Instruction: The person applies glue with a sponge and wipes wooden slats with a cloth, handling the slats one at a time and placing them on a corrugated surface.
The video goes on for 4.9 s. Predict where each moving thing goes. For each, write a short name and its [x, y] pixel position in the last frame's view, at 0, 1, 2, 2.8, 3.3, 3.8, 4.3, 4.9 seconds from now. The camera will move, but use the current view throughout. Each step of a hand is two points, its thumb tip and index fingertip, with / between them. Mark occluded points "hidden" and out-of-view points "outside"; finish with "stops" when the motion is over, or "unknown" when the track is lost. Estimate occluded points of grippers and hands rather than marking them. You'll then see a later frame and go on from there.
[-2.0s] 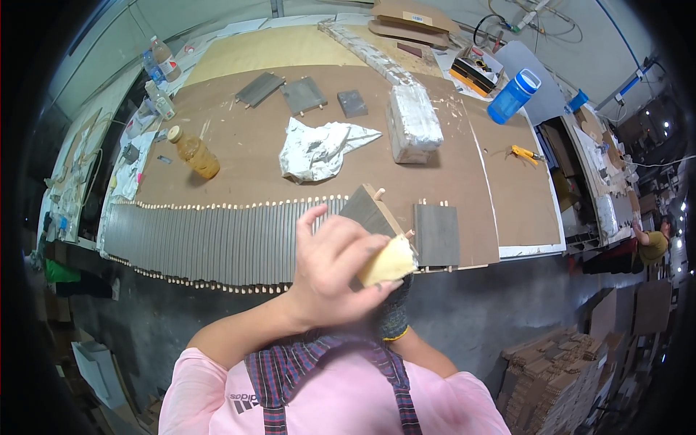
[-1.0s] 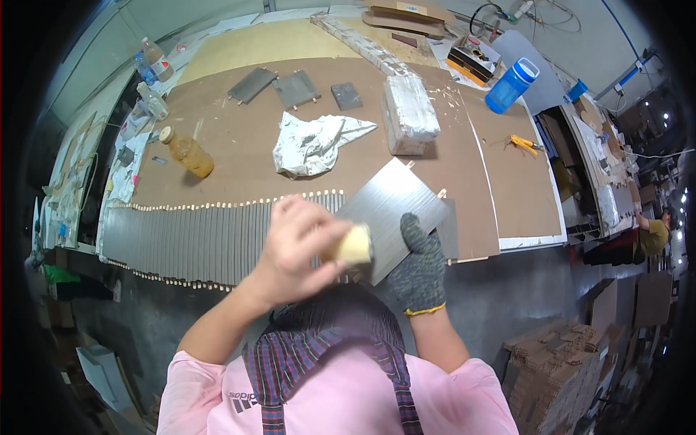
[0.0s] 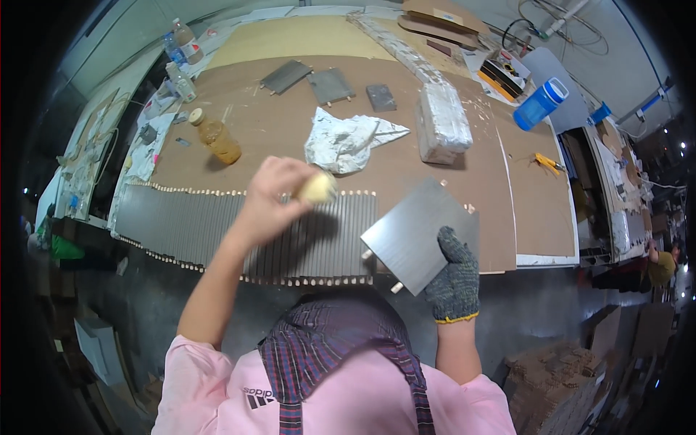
yellow sponge: [318, 189] [280, 184] stops
stained white cloth: [346, 141] [360, 141] [423, 197] [371, 161] stops
gray wooden slat with dowels: [418, 235] [439, 227] [480, 229] [482, 260] [472, 259] [460, 237] [460, 237] [487, 233]
left hand: [307, 203]/[314, 179] [337, 152]/[345, 137] [398, 201]/[426, 190] [415, 272]/[410, 274] [410, 272]/[401, 285] [397, 275]/[395, 280] [442, 254]/[439, 250] [463, 247]/[463, 243]
right hand: [450, 237]/[431, 205] [449, 250]/[458, 220] [479, 250]/[490, 218] [497, 237]/[473, 213] [487, 264]/[490, 247] [477, 229]/[477, 222] [471, 243]/[475, 238] [489, 241]/[501, 232]

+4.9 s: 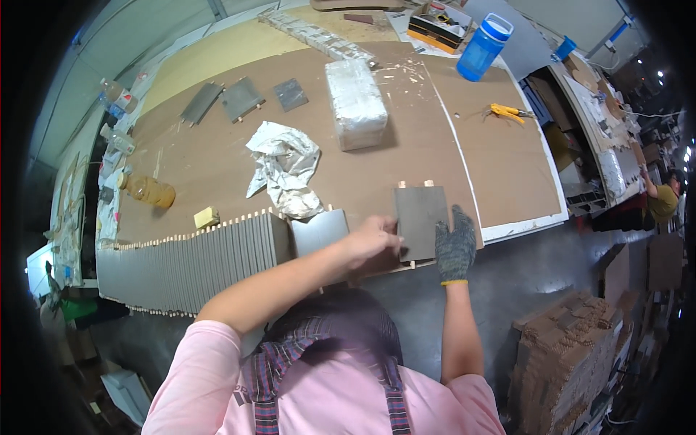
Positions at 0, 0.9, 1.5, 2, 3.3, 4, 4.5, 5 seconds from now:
stained white cloth: [284, 165] [290, 172] [359, 229] [352, 170] [328, 200] [276, 124] [286, 148] [248, 146]
gray wooden slat with dowels: [321, 232] [361, 241] [365, 249] [370, 258] [337, 276] [331, 264] [338, 261] [341, 271]
left hand: [402, 240]/[406, 233] [279, 175]/[283, 154] [340, 257]/[354, 246] [332, 215]/[358, 187] [303, 246]/[317, 221] [249, 142]/[250, 124] [257, 176]/[263, 148] [285, 243]/[296, 229]
right hand: [441, 222]/[455, 207] [341, 268]/[367, 220] [369, 241]/[359, 204] [317, 259]/[331, 202] [318, 288]/[311, 253] [325, 333]/[323, 247] [331, 328]/[335, 242] [328, 317]/[324, 247]

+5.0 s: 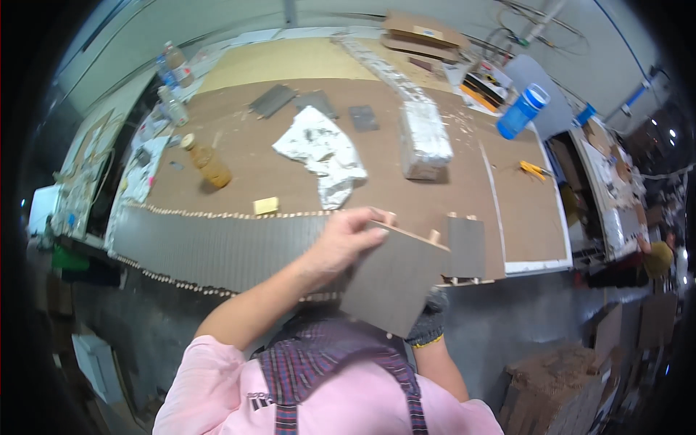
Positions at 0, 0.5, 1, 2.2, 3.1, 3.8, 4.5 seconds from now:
yellow sponge: [266, 206] [267, 207] [273, 193] [394, 234] [400, 289] [362, 256] [405, 297]
gray wooden slat with dowels: [395, 278] [391, 275] [396, 273] [409, 277] [427, 254] [435, 253] [433, 247]
left hand: [385, 235]/[391, 227] [268, 200]/[268, 189] [273, 198]/[271, 184] [394, 239]/[389, 213] [385, 295]/[408, 273] [350, 272]/[374, 253] [384, 307]/[404, 281]
right hand: [408, 304]/[401, 249] [414, 288]/[380, 243] [424, 284]/[386, 245] [397, 282]/[398, 262] [456, 244]/[431, 220] [488, 246]/[441, 213] [482, 243]/[428, 210]

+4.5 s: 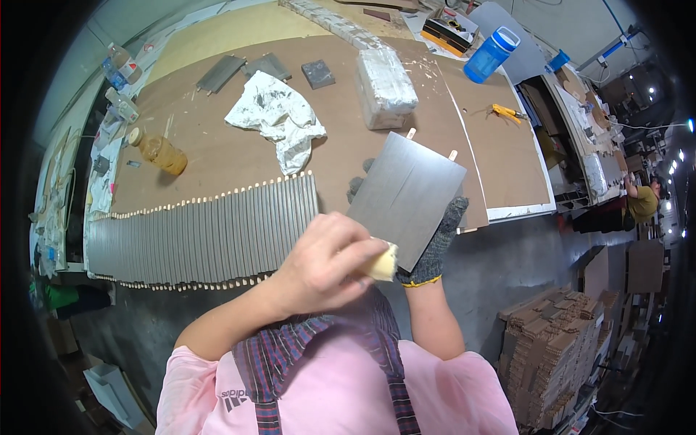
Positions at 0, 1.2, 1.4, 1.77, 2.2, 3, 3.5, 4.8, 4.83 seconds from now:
yellow sponge: [380, 261] [308, 214] [325, 256] [330, 238] [330, 191] [353, 227] [388, 252] [390, 234] [390, 235]
gray wooden slat with dowels: [406, 200] [383, 219] [394, 216] [384, 228] [381, 236] [382, 207] [376, 200] [389, 197] [389, 197]
left hand: [359, 275]/[377, 244] [303, 230]/[307, 201] [316, 270]/[327, 233] [321, 246]/[334, 209] [320, 193]/[331, 157] [339, 224]/[362, 205] [389, 263]/[391, 227] [392, 247]/[388, 207] [395, 251]/[393, 210]
right hand: [461, 191]/[395, 160] [407, 220]/[394, 196] [412, 221]/[398, 192] [405, 231]/[389, 196] [402, 240]/[390, 204] [387, 197]/[363, 196] [405, 209]/[373, 201] [386, 221]/[361, 203] [385, 221]/[361, 205]

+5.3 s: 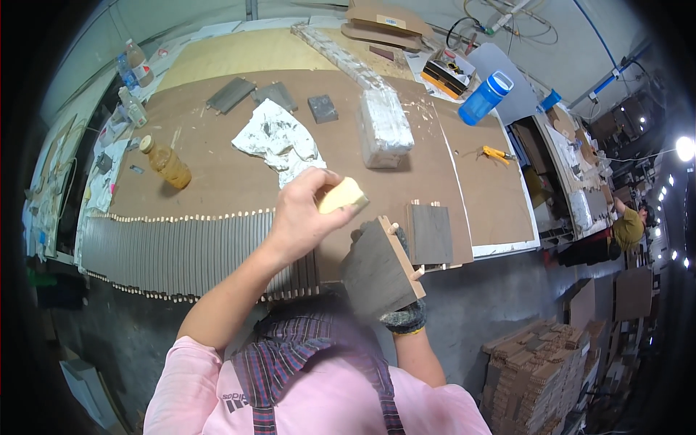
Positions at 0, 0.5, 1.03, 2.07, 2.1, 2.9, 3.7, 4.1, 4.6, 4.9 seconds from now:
yellow sponge: [343, 197] [335, 201] [330, 258] [338, 256] [338, 260] [233, 190] [238, 202] stops
stained white cloth: [280, 140] [280, 140] [280, 140] [280, 140] [280, 140] [280, 140] [408, 190] [365, 168] [359, 173] [366, 177]
gray wooden slat with dowels: [382, 269] [370, 269] [386, 255] [394, 248] [395, 248] [399, 260] [404, 248] [417, 247] [430, 236] [437, 234]
left hand: [359, 216]/[346, 194] [336, 213]/[335, 182] [324, 270]/[338, 238] [327, 265]/[333, 238] [330, 267]/[335, 241] [231, 179]/[230, 173] [383, 205]/[396, 194] [333, 191]/[345, 176] [307, 228]/[313, 219] [350, 186]/[355, 166]
right hand: [391, 239]/[366, 222] [402, 269]/[375, 229] [407, 262]/[405, 226] [414, 257]/[413, 219] [415, 258]/[412, 219] [423, 269]/[422, 235] [423, 249]/[418, 217] [429, 264]/[434, 225] [422, 232]/[439, 206] [416, 223]/[437, 202]

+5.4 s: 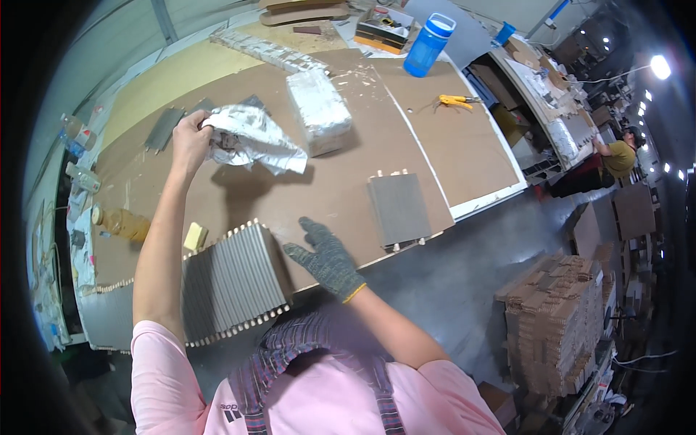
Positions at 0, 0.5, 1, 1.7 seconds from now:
stained white cloth: [250, 139] [223, 192] [224, 196] [211, 171]
gray wooden slat with dowels: [277, 262] [280, 263] [304, 258] [303, 270]
left hand: [205, 130]/[214, 120] [172, 175]/[184, 160] [206, 186]/[223, 171] [251, 174]/[248, 156]
right hand: [288, 250]/[304, 222] [285, 252]/[279, 241] [329, 267]/[314, 228] [335, 285]/[317, 232]

